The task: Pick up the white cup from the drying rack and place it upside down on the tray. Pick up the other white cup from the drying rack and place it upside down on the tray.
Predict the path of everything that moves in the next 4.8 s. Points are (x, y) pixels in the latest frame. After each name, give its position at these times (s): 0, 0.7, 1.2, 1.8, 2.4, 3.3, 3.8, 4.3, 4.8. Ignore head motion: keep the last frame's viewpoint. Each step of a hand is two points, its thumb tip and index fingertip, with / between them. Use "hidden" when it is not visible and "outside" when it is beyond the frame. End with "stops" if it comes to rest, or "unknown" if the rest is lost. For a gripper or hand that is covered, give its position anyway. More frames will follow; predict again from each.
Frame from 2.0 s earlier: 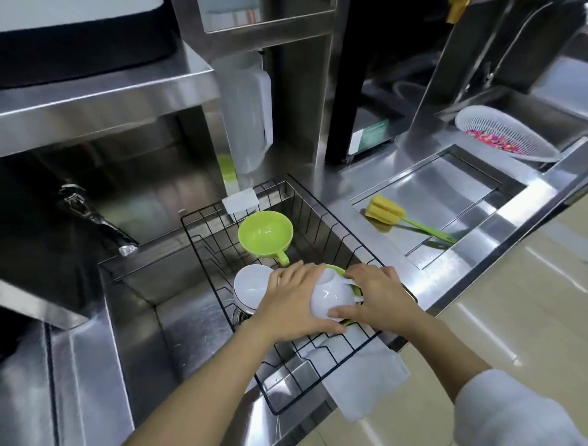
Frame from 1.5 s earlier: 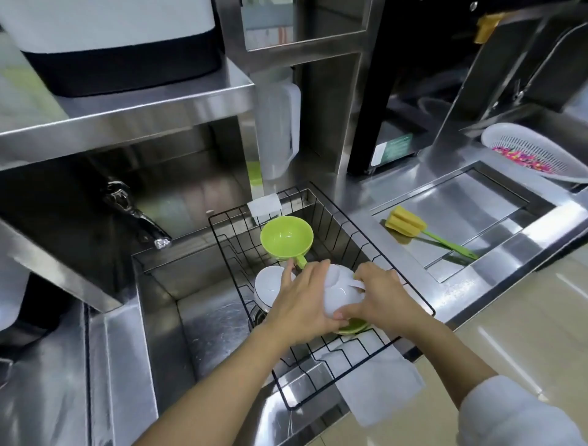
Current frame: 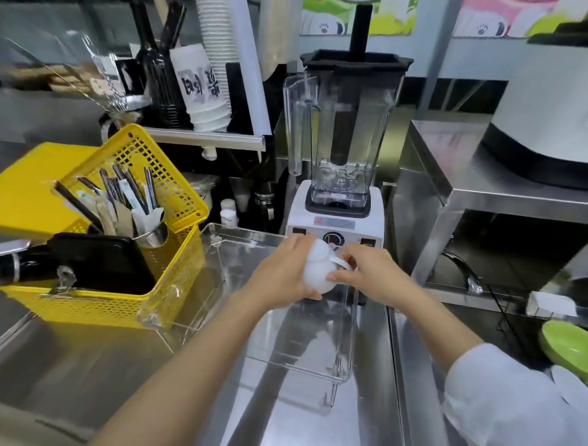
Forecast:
white cup with gold rim: (570, 388) (570, 388) (570, 388) (568, 395) outside (350, 189) (237, 230) (238, 250) (241, 250)
left hand: (322, 296)/(318, 241) (486, 303)/(481, 241) outside/(581, 321) (579, 429)/(548, 368) outside (340, 193)/(326, 159) (222, 210)/(232, 207) (242, 244)/(233, 243) (351, 233)/(325, 201)
right hand: (325, 273)/(342, 268) (467, 287)/(478, 238) outside (558, 420)/(571, 377) outside (343, 226)/(381, 169) (231, 245)/(256, 231) (236, 264)/(264, 251) (331, 242)/(327, 192)

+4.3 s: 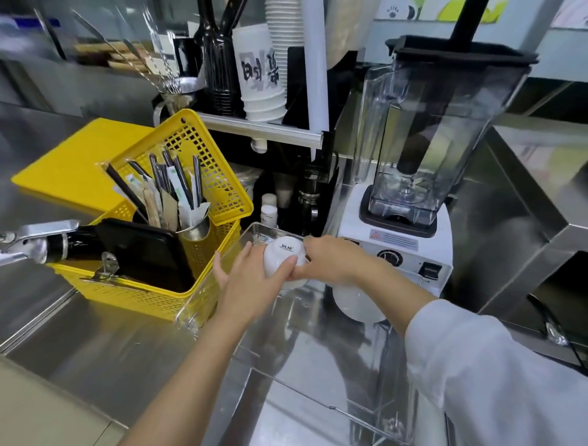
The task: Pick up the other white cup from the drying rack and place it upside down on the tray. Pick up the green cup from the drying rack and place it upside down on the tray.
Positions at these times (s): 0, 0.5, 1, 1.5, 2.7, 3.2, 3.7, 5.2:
green cup with handle: outside outside outside outside outside (520, 304) (264, 293) (250, 301)
left hand: (291, 254)/(278, 249) (430, 265)/(394, 218) outside outside outside (424, 249)/(463, 240) (233, 258)/(245, 254) (532, 311)/(517, 267)
right hand: (281, 275)/(312, 264) (402, 271)/(400, 209) outside outside outside (556, 406)/(566, 242) (239, 348)/(283, 251) (504, 336)/(567, 282)

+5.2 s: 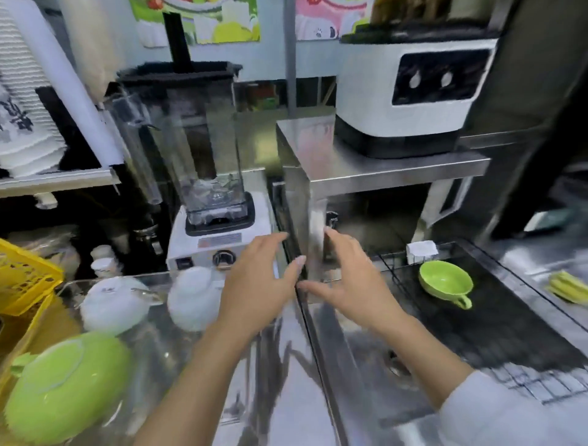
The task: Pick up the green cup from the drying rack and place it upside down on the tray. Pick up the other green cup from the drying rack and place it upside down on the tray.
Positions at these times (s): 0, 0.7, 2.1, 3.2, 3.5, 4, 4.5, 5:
green cup with handle: (446, 280) (451, 274) (396, 235) (167, 380) (174, 376) (156, 383) stops
left hand: (302, 253)/(289, 225) (468, 274)/(438, 265) (376, 222)/(401, 207) (158, 354)/(161, 319) (165, 346)/(162, 333) (147, 352)/(148, 332) (62, 319)/(74, 299) (175, 283)/(171, 249)
right hand: (296, 280)/(322, 222) (466, 273)/(487, 267) (397, 281)/(395, 207) (174, 443)/(166, 319) (181, 430)/(169, 319) (190, 419)/(168, 316) (221, 413)/(195, 315) (220, 298)/(218, 272)

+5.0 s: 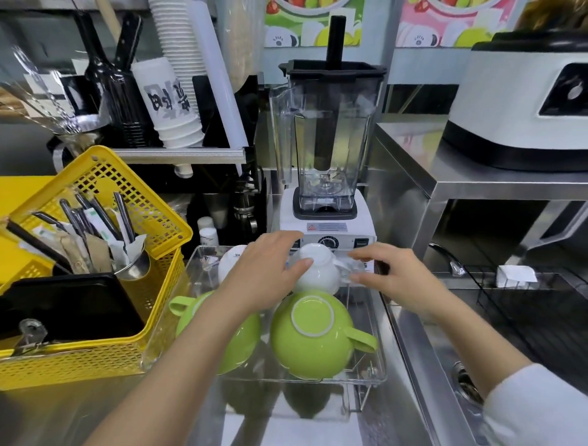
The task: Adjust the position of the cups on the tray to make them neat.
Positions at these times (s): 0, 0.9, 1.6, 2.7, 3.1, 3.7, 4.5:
white cup with gold rim: (235, 264) (245, 269) stops
green cup with handle: (221, 331) (221, 331) (221, 331) (221, 331) (221, 331) (227, 325) (235, 318)
green cup with handle: (312, 334) (312, 334) (312, 334) (313, 331) (312, 332) (297, 347) (297, 347)
left hand: (311, 254)/(304, 225) (254, 272)/(251, 232) (251, 284)/(253, 235) (333, 365)/(315, 279) (333, 363)/(311, 279) (231, 372)/(215, 273) (237, 367)/(223, 282)
right hand: (345, 276)/(341, 253) (321, 241)/(317, 242) (269, 259)/(280, 260) (367, 325)/(331, 306) (351, 319)/(336, 314) (281, 304)/(268, 280) (237, 358)/(220, 284)

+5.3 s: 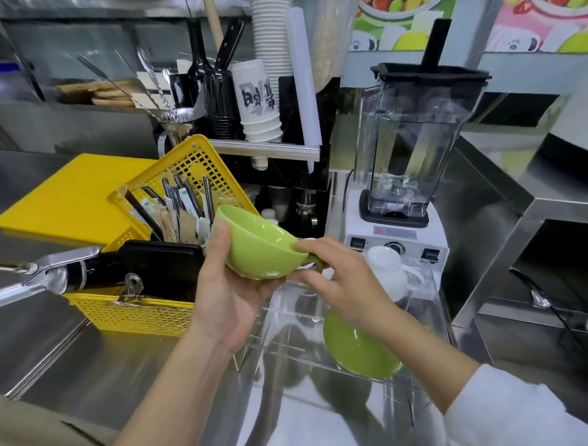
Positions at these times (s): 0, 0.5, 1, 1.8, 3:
green cup with handle: (259, 245) (273, 255) (269, 271) (280, 296) (281, 302)
left hand: (231, 226)/(268, 222) (288, 336)/(241, 212) (289, 314)/(250, 233) (298, 330)/(261, 262) (300, 336)/(259, 270)
right hand: (289, 275)/(285, 244) (306, 289)/(300, 296) (291, 292)/(306, 273) (308, 309)/(318, 301) (307, 314)/(318, 308)

